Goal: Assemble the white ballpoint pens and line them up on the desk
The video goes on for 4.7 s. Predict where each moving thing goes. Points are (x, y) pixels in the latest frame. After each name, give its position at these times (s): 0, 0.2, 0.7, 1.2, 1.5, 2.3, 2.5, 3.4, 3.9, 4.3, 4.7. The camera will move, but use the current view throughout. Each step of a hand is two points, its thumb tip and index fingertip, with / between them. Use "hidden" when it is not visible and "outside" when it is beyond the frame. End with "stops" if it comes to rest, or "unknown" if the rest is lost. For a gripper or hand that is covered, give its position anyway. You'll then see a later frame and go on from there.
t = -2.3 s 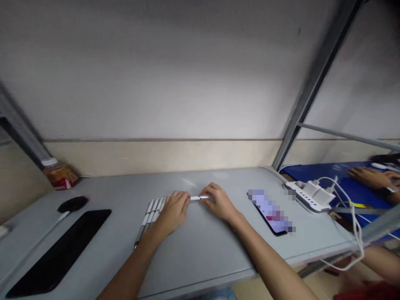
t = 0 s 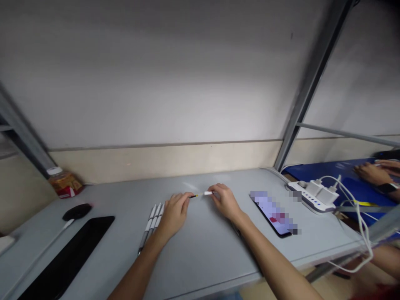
white ballpoint pen: (194, 196) (196, 200) (195, 203) (197, 200) (198, 202) (198, 205) (199, 206) (225, 197) (225, 200) (226, 201) (220, 203)
left hand: (189, 200)/(194, 197) (192, 203)/(197, 201) (194, 205)/(197, 205) (193, 202)/(194, 201) (195, 204)/(196, 201) (195, 207)/(195, 213) (194, 209)/(197, 214) (190, 202)/(192, 200) (171, 201)/(168, 197) (172, 205)/(170, 198) (173, 204)/(172, 197)
right hand: (214, 195)/(208, 193) (209, 201)/(202, 200) (203, 203)/(199, 204) (206, 202)/(201, 202) (205, 203)/(201, 202) (201, 205)/(202, 208) (200, 207)/(203, 214) (223, 180)/(223, 178) (223, 180)/(224, 179) (222, 180)/(223, 181) (215, 187)/(214, 186)

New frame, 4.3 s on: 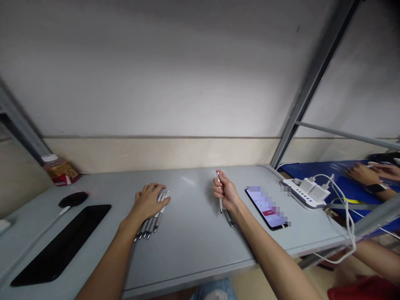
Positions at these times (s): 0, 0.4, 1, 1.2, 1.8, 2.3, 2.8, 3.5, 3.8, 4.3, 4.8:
white ballpoint pen: (220, 193) (214, 196) (220, 210) (220, 209) (217, 193) stops
white ballpoint pen: (160, 214) (160, 214) (160, 214) (163, 211) (166, 208) (183, 200) (186, 191) (190, 189) (194, 191) (194, 193) (193, 194)
left hand: (167, 197)/(166, 190) (169, 195)/(168, 189) (170, 197)/(164, 194) (171, 199)/(164, 201) (172, 200)/(165, 203) (194, 201)/(193, 201) (190, 195)/(190, 198) (192, 193)/(192, 197) (193, 196)/(195, 197) (190, 198)/(193, 203) (193, 200)/(195, 201)
right hand: (218, 174)/(219, 175) (211, 180)/(210, 179) (214, 195)/(213, 190) (214, 193)/(213, 190) (215, 192)/(215, 189) (197, 194)/(196, 194) (204, 185)/(204, 198) (200, 192)/(198, 190) (204, 193)/(198, 193) (197, 199)/(193, 197) (201, 199)/(197, 197)

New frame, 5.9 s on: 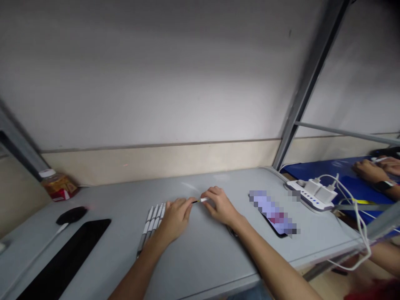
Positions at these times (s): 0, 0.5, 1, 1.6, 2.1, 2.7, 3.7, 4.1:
left hand: (192, 205)/(197, 202) (194, 208)/(195, 212) (196, 208)/(197, 211) (195, 209)/(197, 208) (195, 208)/(198, 208) (195, 210)/(197, 210) (190, 209)/(194, 213) (182, 205)/(186, 210)
right hand: (205, 203)/(201, 200) (200, 207)/(196, 205) (200, 207)/(197, 206) (202, 209)/(199, 207) (200, 208)/(199, 207) (200, 210)/(197, 207) (200, 206)/(199, 211) (203, 202)/(200, 202)

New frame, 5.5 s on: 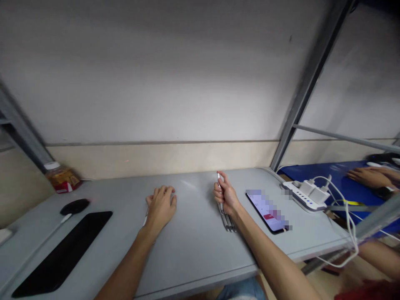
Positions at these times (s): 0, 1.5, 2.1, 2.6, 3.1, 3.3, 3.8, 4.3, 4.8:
white ballpoint pen: (221, 193) (218, 213) (219, 216) (220, 219) stops
white ballpoint pen: hidden hidden (189, 203) (190, 198) (191, 196) (191, 197) stops
left hand: (174, 196)/(175, 194) (168, 201)/(168, 199) (193, 203)/(193, 199) (191, 201)/(193, 200) (188, 199)/(189, 202) (185, 199)/(186, 205) (186, 198)/(186, 202) (187, 199)/(190, 200) (186, 199)/(186, 206)
right hand: (219, 178)/(218, 174) (213, 199)/(213, 194) (199, 200)/(197, 195) (204, 191)/(203, 191) unknown

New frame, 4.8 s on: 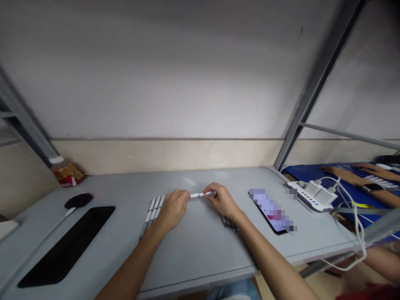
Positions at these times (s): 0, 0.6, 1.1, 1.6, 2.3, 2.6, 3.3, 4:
left hand: (188, 196)/(189, 203) (193, 200)/(193, 203) (194, 200)/(198, 198) (189, 194)/(193, 192) (194, 202)/(196, 206) (195, 201)/(197, 201) (196, 201)/(196, 200) (194, 201)/(196, 204)
right hand: (208, 195)/(203, 195) (205, 199)/(200, 195) (210, 197)/(203, 195) (215, 188)/(208, 181) (206, 202)/(200, 200) (203, 199)/(200, 199) (204, 199)/(200, 200) (199, 206)/(199, 202)

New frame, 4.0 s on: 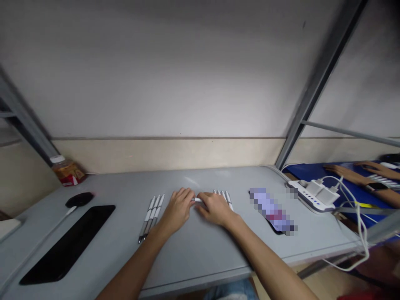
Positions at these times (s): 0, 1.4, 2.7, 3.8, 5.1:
white ballpoint pen: (195, 199) (224, 192) (216, 205) hidden (218, 215)
white ballpoint pen: (157, 212) hidden hidden (191, 204) (191, 195)
left hand: (194, 200)/(195, 204) (180, 191)/(178, 187) (169, 198)/(169, 195) (197, 201)/(199, 198) (186, 197)/(189, 202)
right hand: (198, 205)/(199, 201) (224, 175)/(224, 172) (210, 188)/(209, 186) (199, 198)/(199, 203) (206, 190)/(208, 198)

